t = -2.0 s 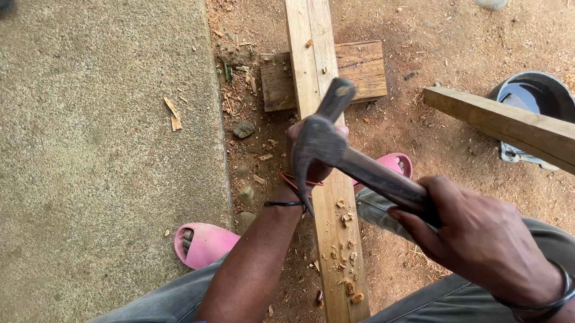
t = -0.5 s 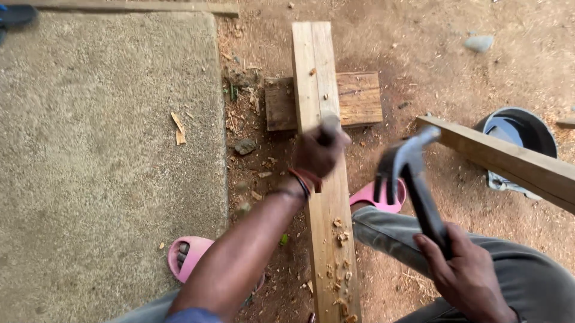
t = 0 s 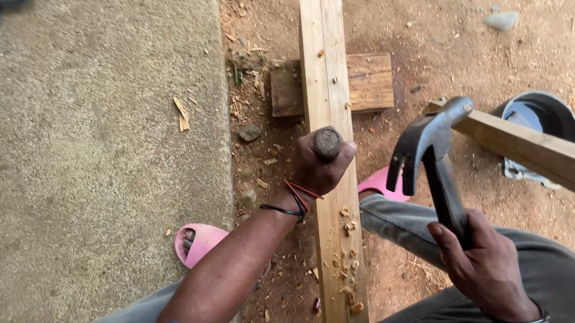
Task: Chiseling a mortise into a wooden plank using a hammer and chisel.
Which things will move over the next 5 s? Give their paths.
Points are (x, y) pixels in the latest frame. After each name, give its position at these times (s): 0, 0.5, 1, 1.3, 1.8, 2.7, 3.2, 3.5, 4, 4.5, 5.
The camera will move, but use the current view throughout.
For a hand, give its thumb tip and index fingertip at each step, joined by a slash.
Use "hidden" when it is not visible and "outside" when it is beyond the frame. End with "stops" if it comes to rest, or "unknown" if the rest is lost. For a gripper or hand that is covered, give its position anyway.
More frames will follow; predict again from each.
claw hammer: (442, 184) (416, 186) (368, 196) (365, 201) (377, 201) (378, 198) (384, 209) (359, 205) (445, 177) (452, 191) (467, 180)
dark-handled chisel: (326, 144) (329, 155) hidden hidden hidden hidden hidden hidden (314, 140) (263, 150) (283, 131)
left hand: (352, 144)/(341, 156) (361, 158)/(349, 160) (357, 159)/(349, 161) (350, 161)/(343, 161) (336, 168)/(331, 168) (344, 161)/(341, 161) (336, 169)/(335, 157) (342, 161)/(333, 160) (349, 148)/(340, 152) (308, 124)/(302, 137) (322, 107)/(311, 126)
right hand: (432, 226)/(455, 231) (424, 242)/(445, 215) (404, 250)/(430, 226) (406, 251)/(429, 229) (413, 253)/(435, 228) (406, 256)/(427, 224) (408, 258)/(427, 228) (384, 244)/(399, 224) (437, 217)/(457, 225) (442, 234)/(459, 225) (459, 225)/(472, 230)

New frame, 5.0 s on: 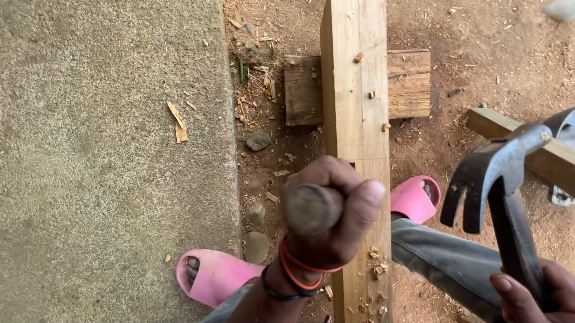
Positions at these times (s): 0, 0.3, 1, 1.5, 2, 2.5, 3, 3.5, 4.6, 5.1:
claw hammer: (510, 223) (497, 223) (412, 265) (409, 263) (404, 280) (499, 260) (475, 260) (426, 278) (407, 274) (406, 268)
dark-handled chisel: (311, 209) (353, 232) hidden hidden (319, 191) (333, 215) (357, 212) hidden hidden hidden
left hand: (369, 182)/(351, 203) (397, 212)/(374, 225) (401, 203)/(384, 198) (388, 194)/(379, 194) (351, 190)/(347, 194) (365, 216)/(356, 222) (392, 215)/(373, 218) (382, 206)/(368, 189) (372, 191)/(362, 195) (367, 192)/(365, 191)
right hand: (498, 277)/(511, 282) (490, 283)/(504, 276) outside/(488, 317) outside/(473, 316) outside/(456, 322) (481, 308)/(496, 313) (465, 317)/(494, 313) outside/(487, 319) outside outside/(486, 320)

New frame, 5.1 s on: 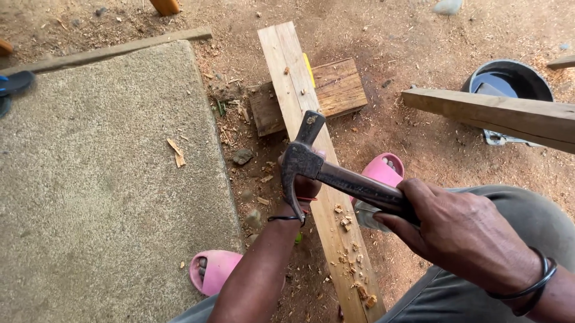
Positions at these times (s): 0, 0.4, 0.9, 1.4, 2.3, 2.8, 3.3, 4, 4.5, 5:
claw hammer: (344, 181) (351, 167) (368, 198) (428, 165) (390, 218) (393, 200) (402, 182) (434, 120) (423, 126) (414, 127)
dark-handled chisel: hidden hidden hidden (233, 108) hidden hidden hidden (270, 89) stops
yellow-handled chisel: (310, 75) (310, 75) (310, 75) (310, 75) (310, 75) (293, 69) (318, 103) (259, 109) (278, 108) (279, 108)
left hand: (326, 156)/(325, 157) (335, 154)/(332, 147) (315, 145)/(311, 150) (240, 83)/(227, 77) (265, 44)/(260, 41) (312, 85)/(310, 71) (313, 85)/(309, 81) (216, 51)/(244, 53) (259, 68)/(266, 57) (299, 89)/(291, 99)
right hand: (385, 224)/(409, 202) (390, 217)/(412, 189) (385, 238)/(399, 218) (422, 197)/(431, 211) (482, 229)/(477, 222) (478, 226)/(475, 217) unknown

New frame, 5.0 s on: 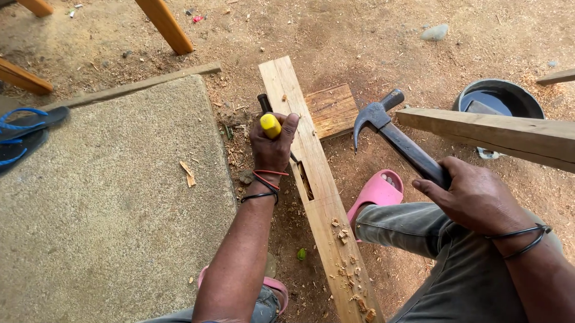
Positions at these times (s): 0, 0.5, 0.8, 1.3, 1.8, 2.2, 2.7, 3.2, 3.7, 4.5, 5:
claw hammer: (402, 144) (399, 149) (395, 145) (327, 177) (324, 177) (324, 178) (325, 177) (388, 162) (384, 171) (390, 165) (386, 169)
yellow-handled chisel: (277, 135) (285, 140) (288, 144) hidden hidden hidden hidden (301, 144) (288, 135) (281, 125) (283, 127)
left hand: (294, 117)/(288, 126) (306, 125)/(297, 135) (308, 129)/(299, 140) (309, 140)/(304, 141) (315, 140)/(305, 145) (315, 142)/(308, 152) (320, 153)/(315, 160) (312, 131)/(307, 140) (295, 107)/(291, 122) (293, 104)/(289, 119) (298, 110)/(292, 123)
right hand: (416, 185)/(440, 181) (413, 188)/(436, 184) (408, 190)/(432, 185) (352, 214)/(369, 195) (348, 213)/(367, 199) (347, 210)/(365, 191) (348, 212)/(367, 201) (388, 202)/(409, 210) (390, 208)/(409, 211) stops

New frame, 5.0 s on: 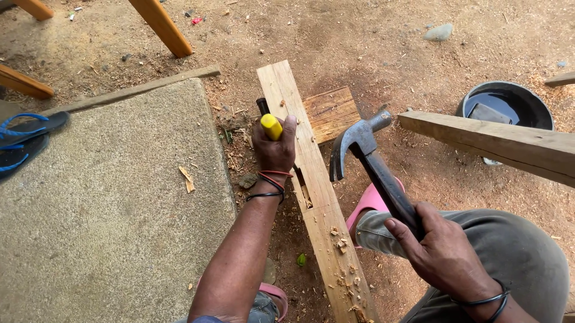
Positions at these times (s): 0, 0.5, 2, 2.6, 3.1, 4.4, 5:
claw hammer: (384, 179) (351, 194) (370, 177) (363, 181) (306, 179) (314, 167) (331, 163)
yellow-handled chisel: (277, 137) hidden (282, 161) (284, 154) hidden (284, 155) (273, 148)
left hand: (293, 118)/(287, 131) (317, 155)/(311, 154) (298, 148)/(293, 155) (298, 143)/(291, 151) (311, 157)/(306, 159) (302, 148)/(302, 146) (285, 132)/(284, 136)
right hand: (387, 222)/(409, 224) (360, 229)/(377, 205) (373, 218)/(392, 215) (366, 223)/(388, 213) (327, 213)/(352, 203) (337, 207)/(359, 188) (340, 206)/(370, 201)

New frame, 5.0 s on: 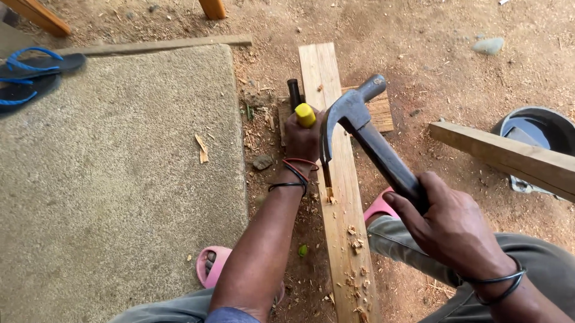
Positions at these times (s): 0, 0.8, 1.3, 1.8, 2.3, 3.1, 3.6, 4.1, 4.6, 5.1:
claw hammer: (382, 153) (358, 130) (373, 105) (339, 95) (351, 86) (357, 62) (342, 97) (366, 86) (360, 71) (349, 86)
yellow-handled chisel: (310, 127) (324, 141) (317, 124) (320, 126) (320, 121) (317, 121) (320, 125) (316, 130) (321, 127) (324, 125)
left hand: (326, 113)/(323, 118) (336, 117)/(335, 118) (336, 100)/(330, 110) (334, 98)/(331, 109) (335, 100)/(331, 111) (331, 92)/(327, 104) (332, 97)/(329, 104) (334, 92)/(327, 103) (337, 100)/(333, 112) (339, 103)/(336, 115)
right hand: (385, 199)/(416, 200) (371, 174)/(401, 172) (383, 148)/(416, 155) (357, 113)/(388, 116) (354, 87)/(388, 100) (371, 89)/(407, 102) (358, 118)/(388, 117) (382, 117)/(418, 122) (377, 100)/(417, 111) (359, 95)/(399, 99)

